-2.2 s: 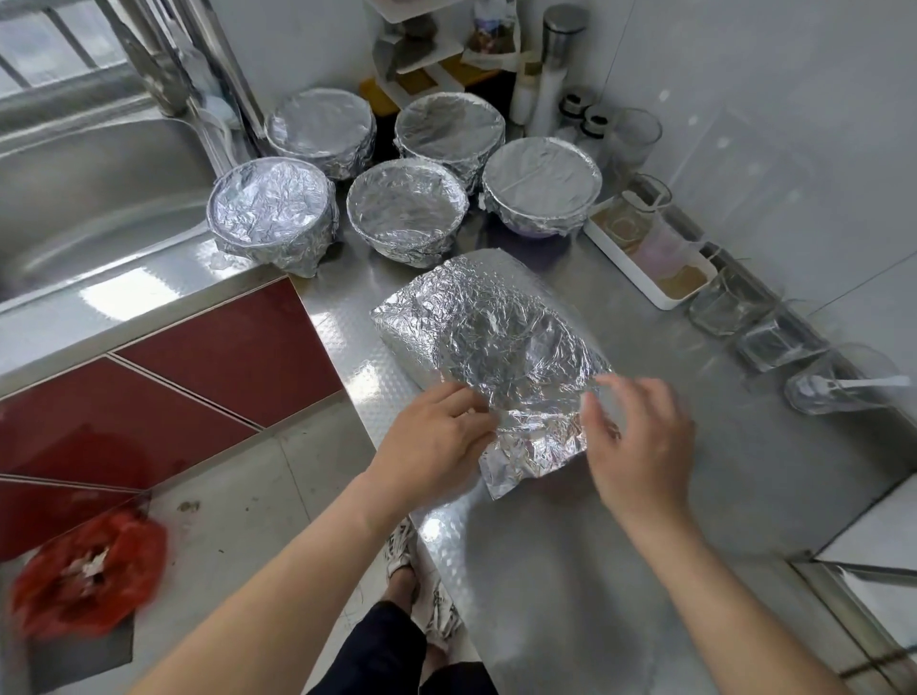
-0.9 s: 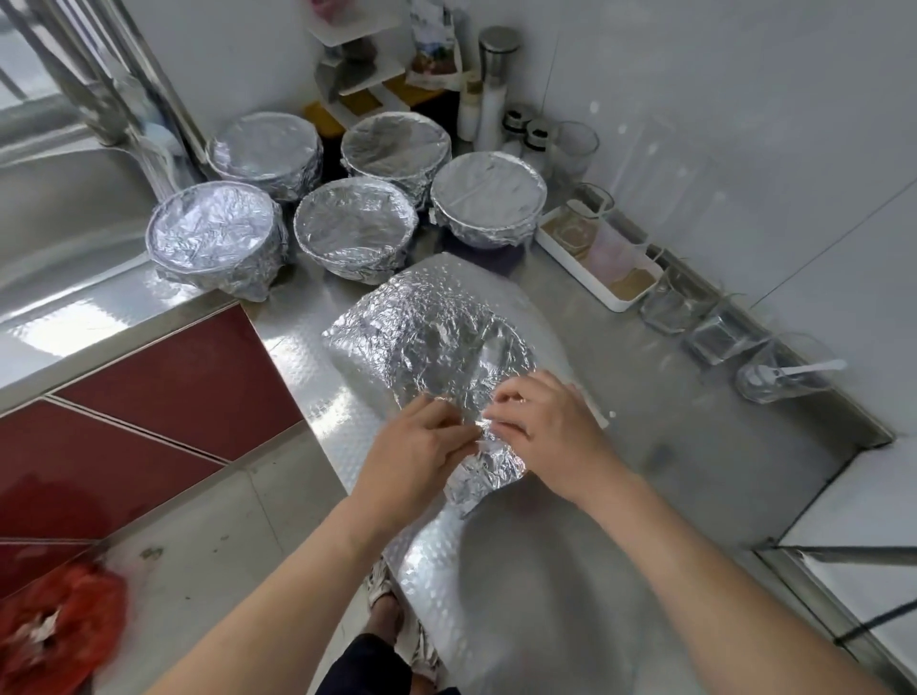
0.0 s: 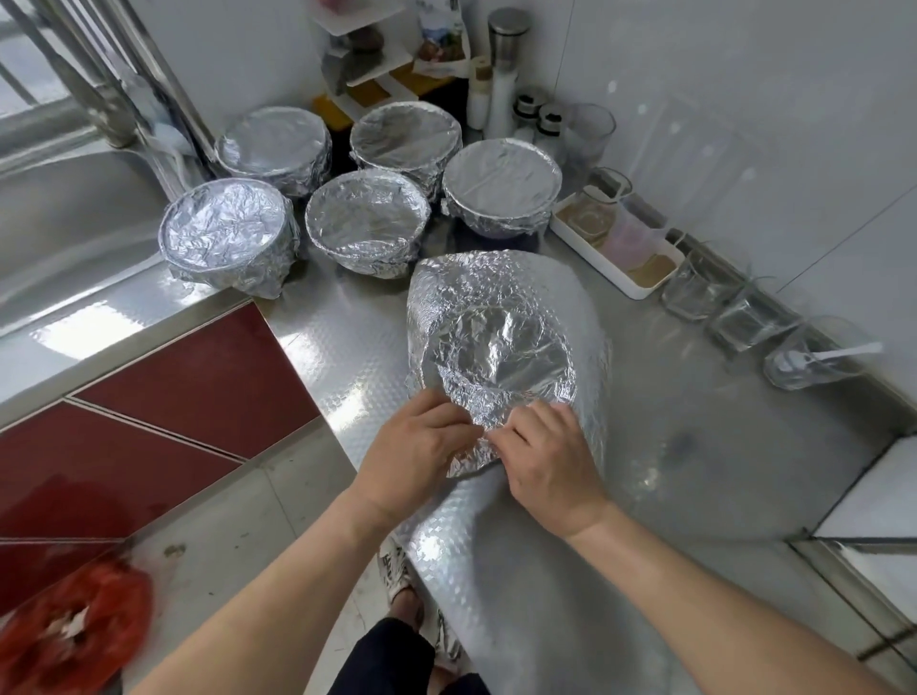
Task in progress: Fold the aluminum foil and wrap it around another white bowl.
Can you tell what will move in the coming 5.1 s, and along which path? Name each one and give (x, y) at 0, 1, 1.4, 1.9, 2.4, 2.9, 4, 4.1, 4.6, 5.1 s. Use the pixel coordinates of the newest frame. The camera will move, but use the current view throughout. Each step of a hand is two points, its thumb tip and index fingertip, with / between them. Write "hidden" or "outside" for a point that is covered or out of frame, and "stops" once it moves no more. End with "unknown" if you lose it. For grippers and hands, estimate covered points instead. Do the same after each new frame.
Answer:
bowl covered with aluminum foil: (500, 364) (506, 361) (505, 364) (505, 363) (500, 367) (502, 366) (499, 356) (496, 351) stops
left hand: (471, 435)/(480, 435) (450, 436)/(465, 432) (483, 436)/(483, 432) (454, 436)/(466, 434) (459, 429)/(463, 428) (452, 418)/(467, 409) (465, 411)/(473, 408) (456, 399)/(461, 399) (475, 411)/(482, 403) (480, 403)/(478, 401)
right hand: (502, 432)/(506, 444) (482, 431)/(481, 430) (496, 441)/(496, 440) (495, 422)/(485, 430) (496, 422)/(491, 435) (482, 429)/(476, 403) (507, 411)/(506, 417) (491, 409)/(489, 407) (510, 411)/(495, 387) (494, 414)/(493, 404)

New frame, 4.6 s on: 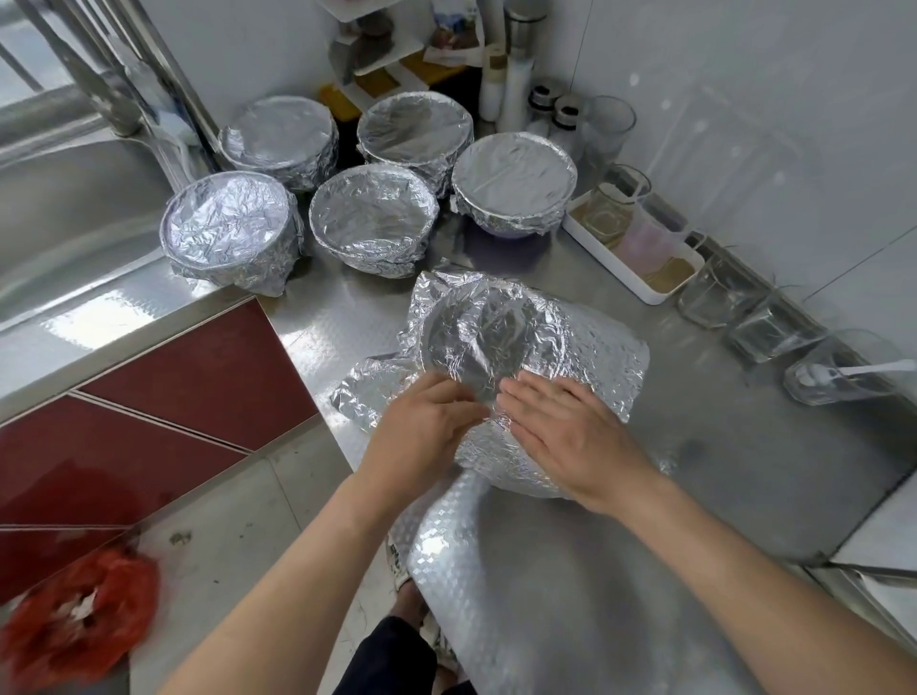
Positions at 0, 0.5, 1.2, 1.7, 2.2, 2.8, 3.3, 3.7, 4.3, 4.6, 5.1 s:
left hand: (480, 422)/(487, 413) (485, 415)/(484, 411) (458, 404)/(470, 393) (480, 408)/(478, 409) (472, 400)/(470, 404) (468, 429)/(483, 413) (477, 422)/(481, 413) (453, 447)/(477, 421) (480, 415)/(483, 406) (471, 417)/(477, 412) (480, 416)/(473, 415)
right hand: (516, 423)/(501, 395) (500, 425)/(499, 415) (513, 398)/(501, 392) (511, 416)/(510, 418) (509, 413)/(506, 406) (505, 409)/(499, 412) (501, 432)/(502, 422) (504, 413)/(497, 421) (502, 417)/(496, 409) (502, 409)/(494, 411) (490, 415)/(489, 415)

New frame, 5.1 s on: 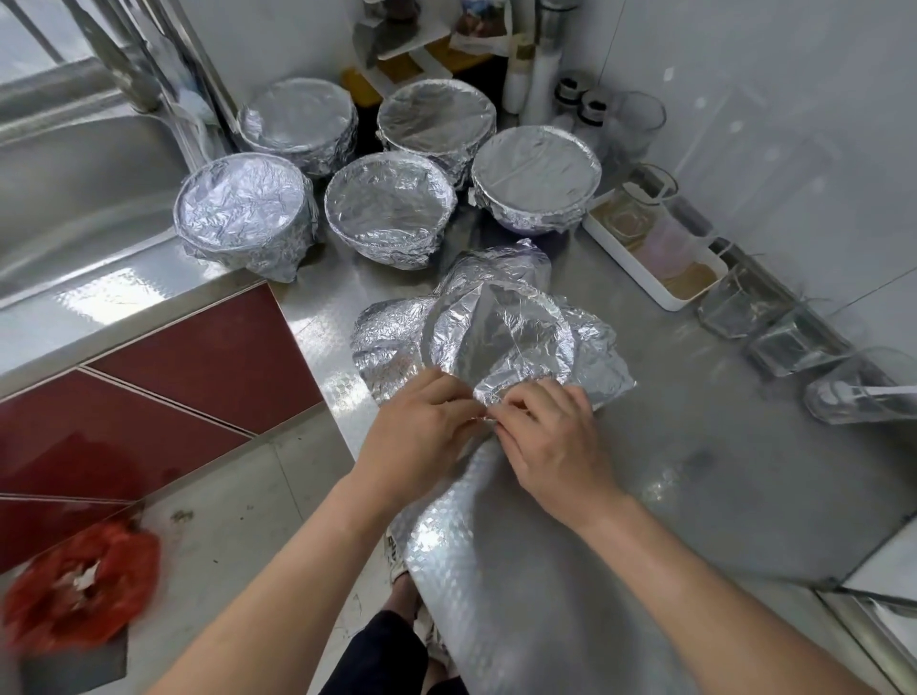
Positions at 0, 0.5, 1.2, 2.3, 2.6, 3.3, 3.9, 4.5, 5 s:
bowl covered with aluminum foil: (497, 353) (490, 360) (481, 367) (493, 405) (504, 421) (496, 435) (494, 410) (501, 429) (502, 433)
left hand: (489, 417)/(482, 414) (479, 421)/(477, 417) (499, 378)/(478, 324) (467, 323)/(470, 303) (462, 329)/(467, 324) (438, 355)/(448, 348) (475, 341)/(478, 307) (501, 337)/(504, 324) (512, 341)/(516, 335)
right hand: (499, 416)/(498, 416) (535, 416)/(522, 418) (502, 382)/(520, 328) (513, 321)/(503, 306) (515, 328)/(513, 322) (488, 333)/(481, 339) (559, 333)/(550, 313) (523, 341)/(518, 334) (525, 351)/(512, 337)

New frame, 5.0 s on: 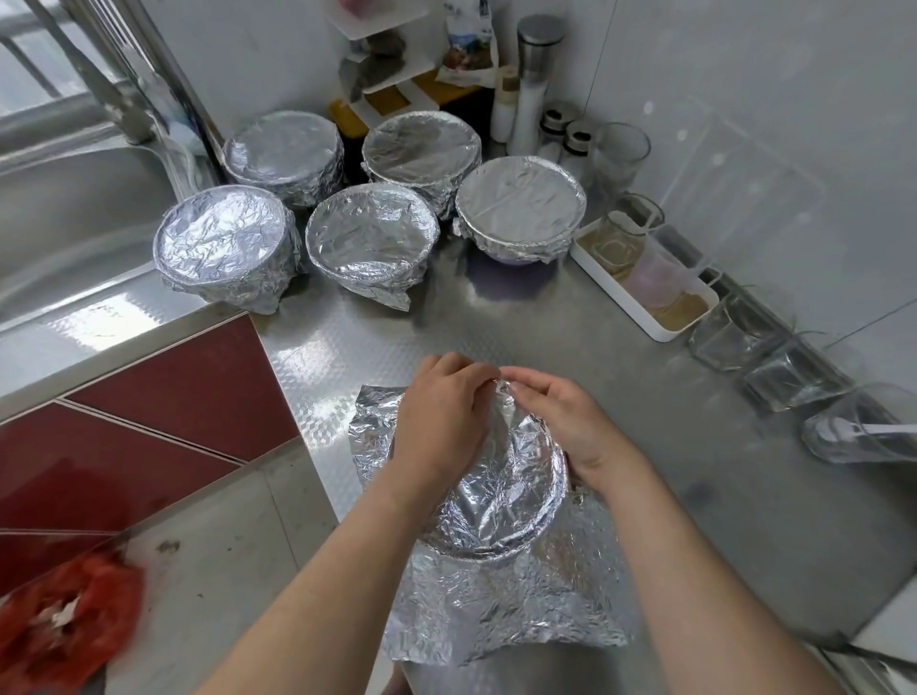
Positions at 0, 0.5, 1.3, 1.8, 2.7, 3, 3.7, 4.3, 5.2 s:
bowl covered with aluminum foil: (483, 476) (481, 489) (491, 496) (493, 494) (494, 496) (498, 495) (493, 501) (492, 506) (495, 510)
left hand: (492, 379)/(497, 372) (491, 392)/(492, 398) (445, 396)/(461, 401) (443, 398)/(459, 411) (450, 400)/(449, 429) (443, 419)/(431, 369) (452, 405)/(458, 417) (443, 412)/(446, 406) (443, 417)/(453, 412)
right hand: (507, 388)/(494, 372) (500, 392)/(524, 423) (476, 386)/(463, 360) (493, 393)/(485, 378) (486, 394)/(482, 385) (469, 398)/(460, 396) (492, 402)/(474, 405) (479, 402)/(460, 389) (473, 406)/(472, 411)

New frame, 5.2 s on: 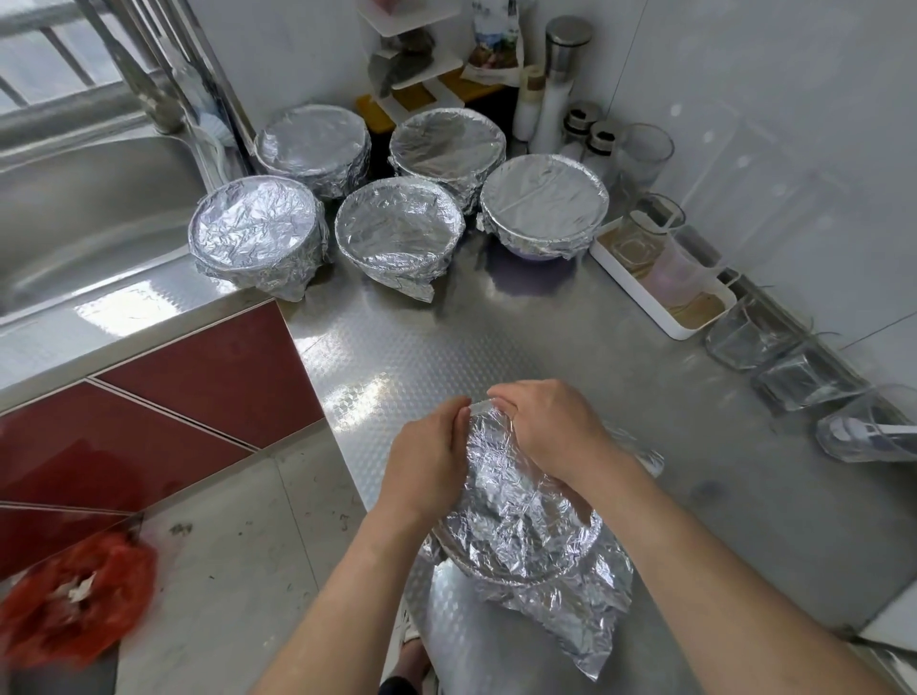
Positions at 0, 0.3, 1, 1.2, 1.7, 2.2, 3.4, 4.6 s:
bowl covered with aluminum foil: (516, 494) (519, 493) (506, 457) (507, 453) (509, 452) (512, 454) (510, 474) (508, 493)
left hand: (469, 403)/(476, 399) (450, 412)/(462, 417) (422, 447)/(411, 412) (425, 459)/(443, 422) (470, 385)/(477, 350) (470, 389)/(470, 352) (466, 398)/(463, 363) (471, 390)/(479, 357)
right hand: (495, 395)/(494, 400) (486, 392)/(475, 385) (600, 426)/(631, 397) (575, 428)/(602, 404) (579, 394)/(580, 371) (573, 377)/(587, 343) (521, 372)/(536, 420) (479, 398)/(470, 404)

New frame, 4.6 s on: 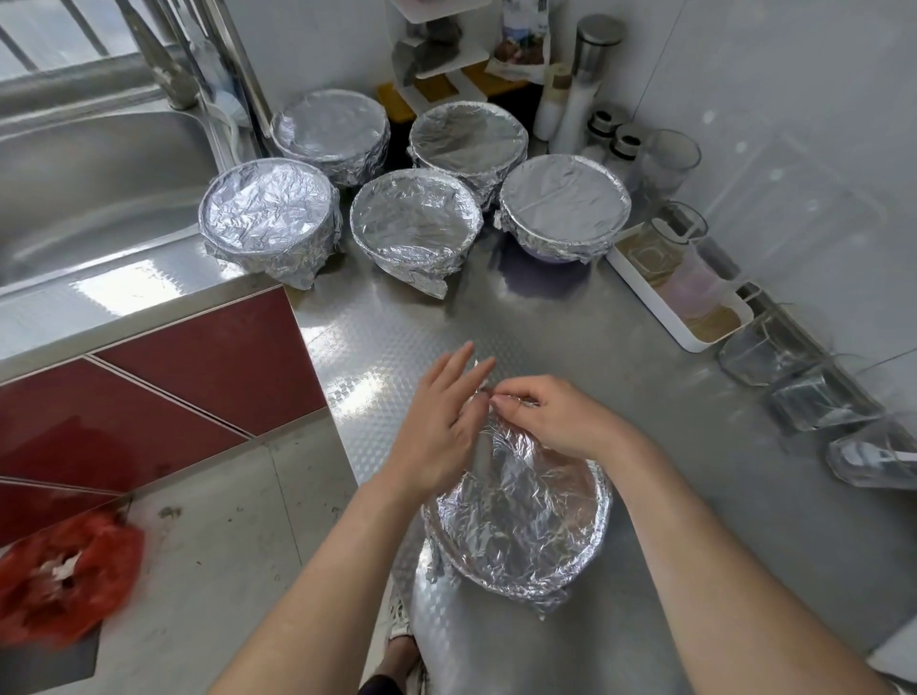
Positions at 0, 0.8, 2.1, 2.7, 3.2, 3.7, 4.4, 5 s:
bowl covered with aluminum foil: (516, 499) (516, 495) (525, 479) (520, 480) (521, 480) (523, 480) (513, 465) (520, 449)
left hand: (483, 391)/(492, 357) (452, 422)/(450, 472) (496, 380)/(497, 369) (499, 389)/(494, 374) (496, 382)/(491, 374) (494, 384)/(488, 382) (491, 365)/(494, 366) (464, 373)/(471, 360)
right hand: (491, 399)/(481, 406) (582, 425)/(568, 408) (522, 375)/(523, 369) (513, 383)/(514, 382) (504, 377)/(504, 375) (502, 382)/(505, 384) (518, 371)/(521, 377) (474, 361)/(475, 359)

